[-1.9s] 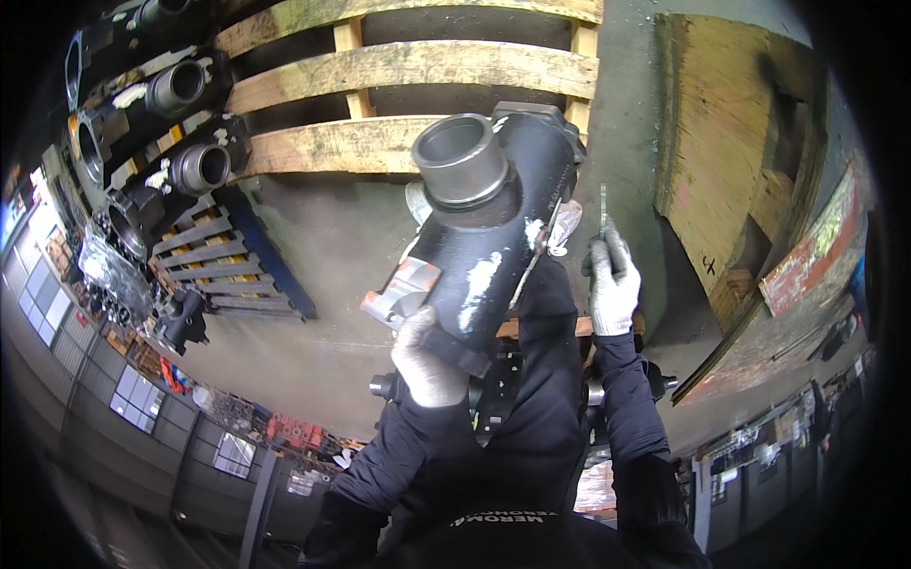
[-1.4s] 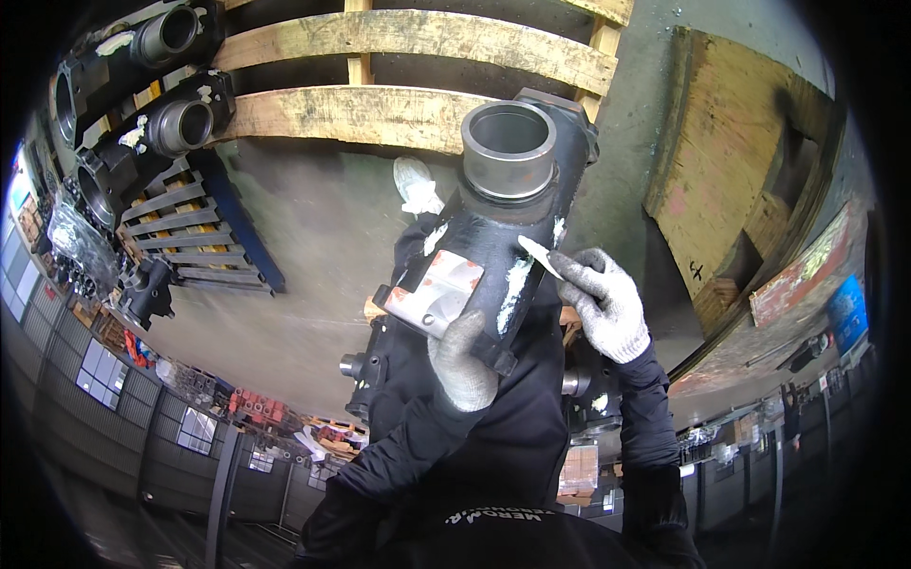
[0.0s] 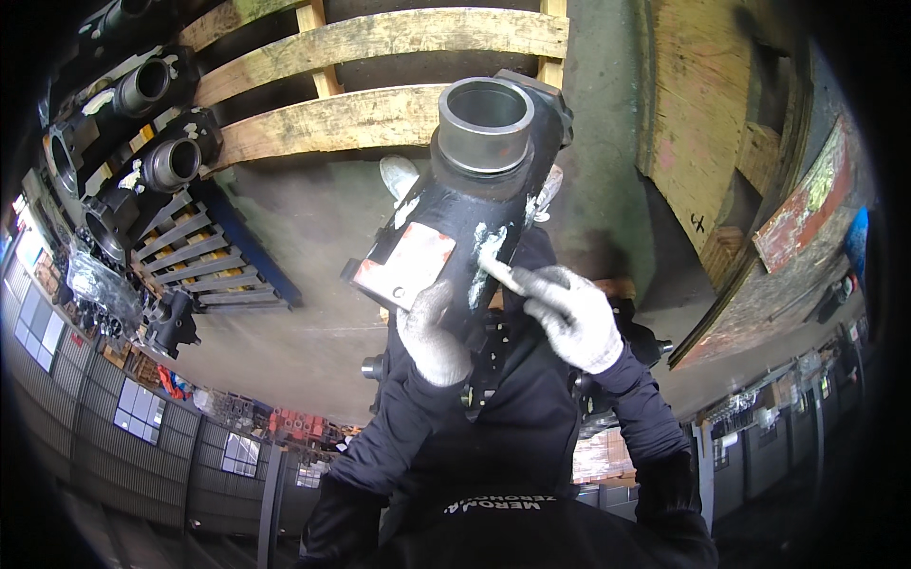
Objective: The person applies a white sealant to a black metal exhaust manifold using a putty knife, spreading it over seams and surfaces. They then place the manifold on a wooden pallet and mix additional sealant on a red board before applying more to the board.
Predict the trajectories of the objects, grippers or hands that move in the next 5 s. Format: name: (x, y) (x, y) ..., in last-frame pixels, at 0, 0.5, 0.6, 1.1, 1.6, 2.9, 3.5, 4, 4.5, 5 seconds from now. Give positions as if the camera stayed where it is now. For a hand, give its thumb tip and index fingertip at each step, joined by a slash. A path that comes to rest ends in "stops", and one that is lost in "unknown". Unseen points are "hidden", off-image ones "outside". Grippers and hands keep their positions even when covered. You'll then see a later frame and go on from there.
black metal manifold housing: (465, 211) (463, 211) (462, 212) (459, 211) (462, 202) (496, 185) (504, 185) (482, 172) (491, 178) (496, 181)
putty knife: (515, 280) (511, 275) (512, 276) (513, 246) (493, 239) (737, 280) (726, 241) (720, 238) (739, 247) (782, 214)
left hand: (442, 288)/(444, 256) (447, 287)/(448, 252) (450, 286)/(445, 250) (431, 282)/(426, 248) (419, 275)/(416, 249) (393, 224)/(403, 184) (403, 213)/(414, 176) (375, 186)/(397, 160) (386, 191)/(404, 164) (391, 195)/(409, 167)
right hand: (528, 302)/(518, 270) (509, 264)/(507, 295) (511, 266)/(510, 297) (524, 281)/(514, 239) (507, 274)/(485, 240) (749, 282)/(741, 275) (724, 250)/(709, 252) (721, 248)/(707, 247) (740, 254)/(725, 253) (788, 224)/(789, 228)

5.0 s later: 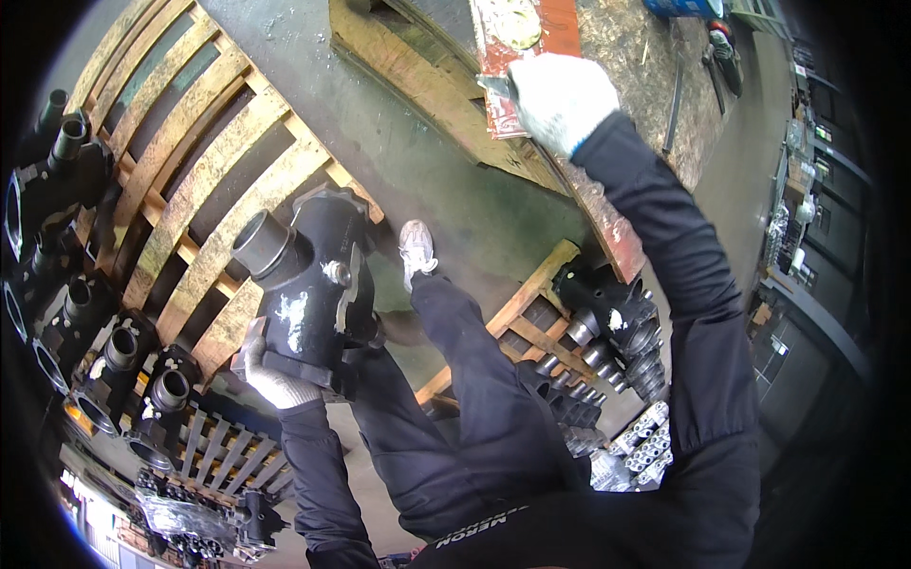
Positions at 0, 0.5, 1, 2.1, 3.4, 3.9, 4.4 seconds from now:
putty knife: (501, 88) (509, 146) (532, 155) (527, 198) (496, 171) (538, 167) (510, 172)
left hand: (257, 340)/(260, 318) (263, 339)/(261, 318) (251, 338)/(258, 315) (248, 334)/(256, 310) (237, 335)/(248, 310) stops
right hand: (514, 86)/(524, 85) (516, 134)/(529, 122) (519, 182)/(531, 154) (514, 217)/(524, 198) (496, 178)/(493, 189) (539, 185)/(537, 187) (515, 187)/(514, 191)

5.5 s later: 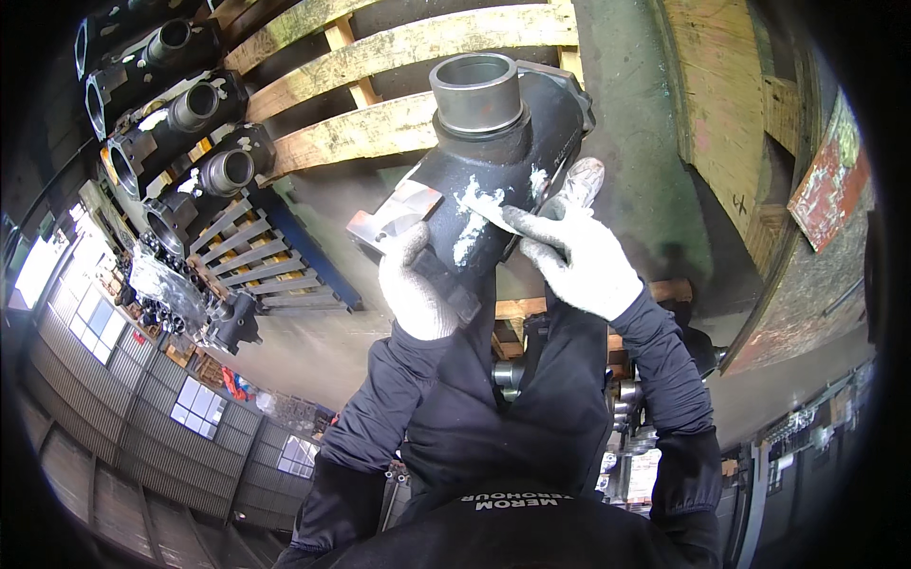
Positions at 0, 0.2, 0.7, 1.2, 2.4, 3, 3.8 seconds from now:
putty knife: (507, 219) (494, 229) (501, 220) (514, 201) (498, 193) (492, 217) (481, 243)
left hand: (420, 231)/(424, 210) (414, 222)/(420, 196) (420, 218)/(435, 188) (426, 220)/(435, 196) (419, 213)/(426, 191) (414, 213)/(427, 198) (402, 211)/(410, 190)
right hand: (532, 246)/(511, 212) (518, 258)/(497, 225) (523, 250)/(503, 216) (534, 238)/(517, 202) (526, 222)/(502, 195) (514, 251)/(493, 214) (497, 274)/(480, 237)

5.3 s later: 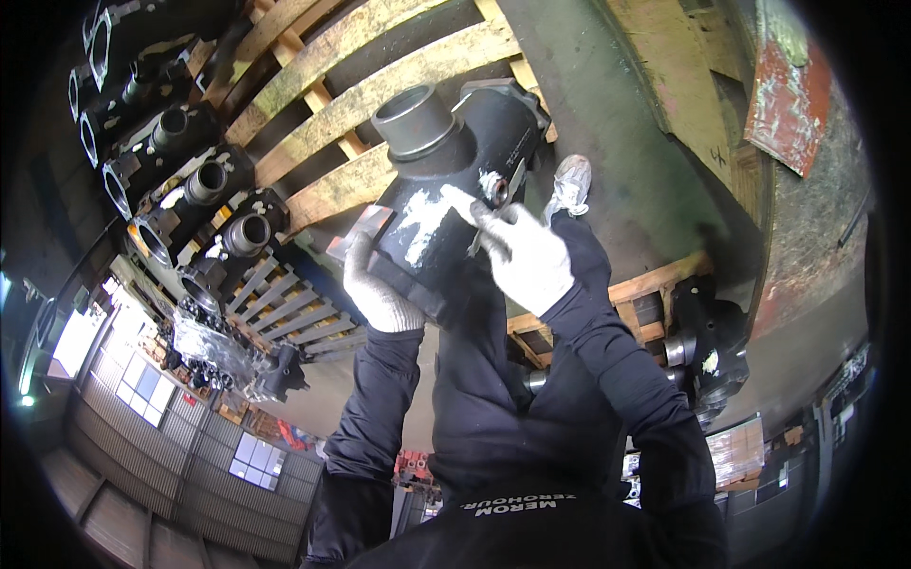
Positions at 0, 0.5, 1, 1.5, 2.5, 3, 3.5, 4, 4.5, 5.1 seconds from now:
black metal manifold housing: (441, 192) (455, 185) (461, 176) (455, 174) (400, 179) (350, 162) (427, 158) (438, 164) (430, 154) (277, 107)
putty knife: (475, 213) (607, 229) (816, 162) (816, 185) (816, 185) (816, 185) (816, 185) (816, 185) (816, 185) hidden
left hand: (364, 234)/(382, 211) (371, 229)/(387, 205) (391, 195)/(411, 179) (488, 148)/(481, 138) (447, 152)/(460, 149) (372, 156)/(382, 124) (346, 161)/(397, 139) (410, 147)/(412, 114) (430, 161)/(435, 146) (303, 153)/(325, 175)
right hand: (489, 239)/(473, 207) (602, 249)/(610, 217) (810, 172)/(833, 172) (529, 248)/(539, 147) (496, 171)/(491, 155) (401, 150)/(387, 125) (462, 224)/(468, 236) (468, 230)/(458, 228) (468, 235)/(465, 232) (342, 59)/(363, 18)

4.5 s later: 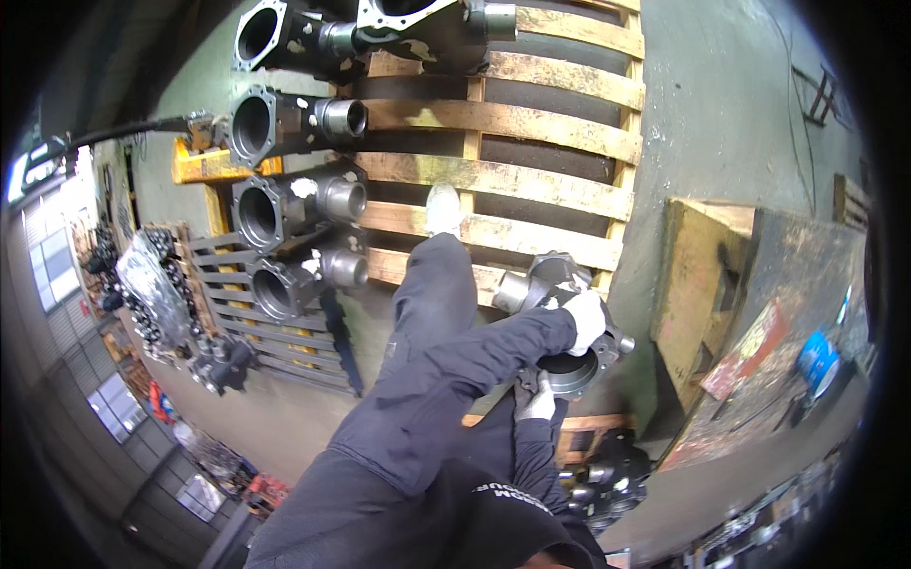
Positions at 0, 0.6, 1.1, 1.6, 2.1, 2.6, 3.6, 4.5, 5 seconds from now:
black metal manifold housing: (562, 324) (557, 270) (467, 163) (456, 129) (449, 123) (434, 113) (424, 96) stops
left hand: (576, 339)/(578, 330) (532, 302)/(519, 312) (473, 203)/(476, 233) (458, 161)/(462, 190) (449, 156)/(460, 179) (437, 148)/(448, 171) (371, 278)/(397, 281) outside unknown
right hand: (542, 371)/(535, 366) (603, 287)/(625, 277) (499, 132)/(501, 113) (478, 89)/(488, 73) (463, 82)/(470, 62) (444, 72)/(446, 53) (679, 390)/(685, 390) (686, 333)/(688, 316) (579, 489)/(588, 480)

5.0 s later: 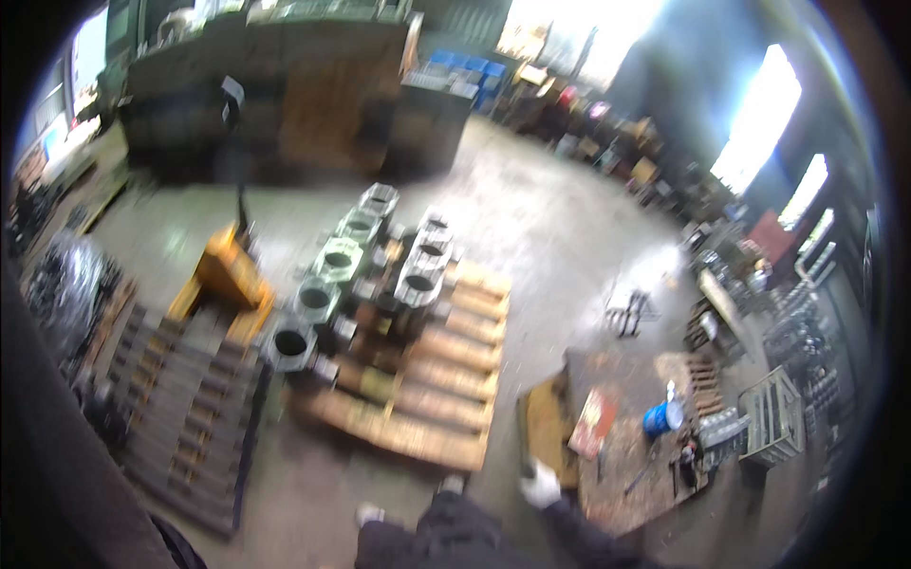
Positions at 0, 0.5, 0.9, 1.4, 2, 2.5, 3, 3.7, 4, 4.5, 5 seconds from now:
blue sealant can: (662, 418) (662, 418) (662, 418) (662, 418) (662, 418) (662, 418) (656, 423) (659, 421) (668, 417) (666, 421) (679, 403)
round metal can lid: (673, 414) (673, 414) (673, 414) (673, 414) (673, 414) (673, 414) (667, 419) (670, 417) (673, 417) (669, 421) (691, 394)
left hand: (376, 376)/(356, 286) (580, 300)/(629, 219) (710, 350)/(760, 309) (708, 337)/(729, 298) (547, 471)/(545, 453) (595, 457)/(594, 444) (598, 445)/(593, 434) (646, 432)/(640, 417) (661, 434)/(655, 410) (656, 440)/(661, 409) (657, 427)/(660, 404)
right hand: (522, 479)/(524, 465) (558, 534)/(571, 527) (576, 553)/(586, 550) outside (585, 551)/(587, 551) (658, 435)/(664, 438) (662, 428)/(665, 427) (666, 426)/(670, 428) (668, 429)/(671, 429) (668, 424)/(671, 432) (681, 428)/(685, 421)

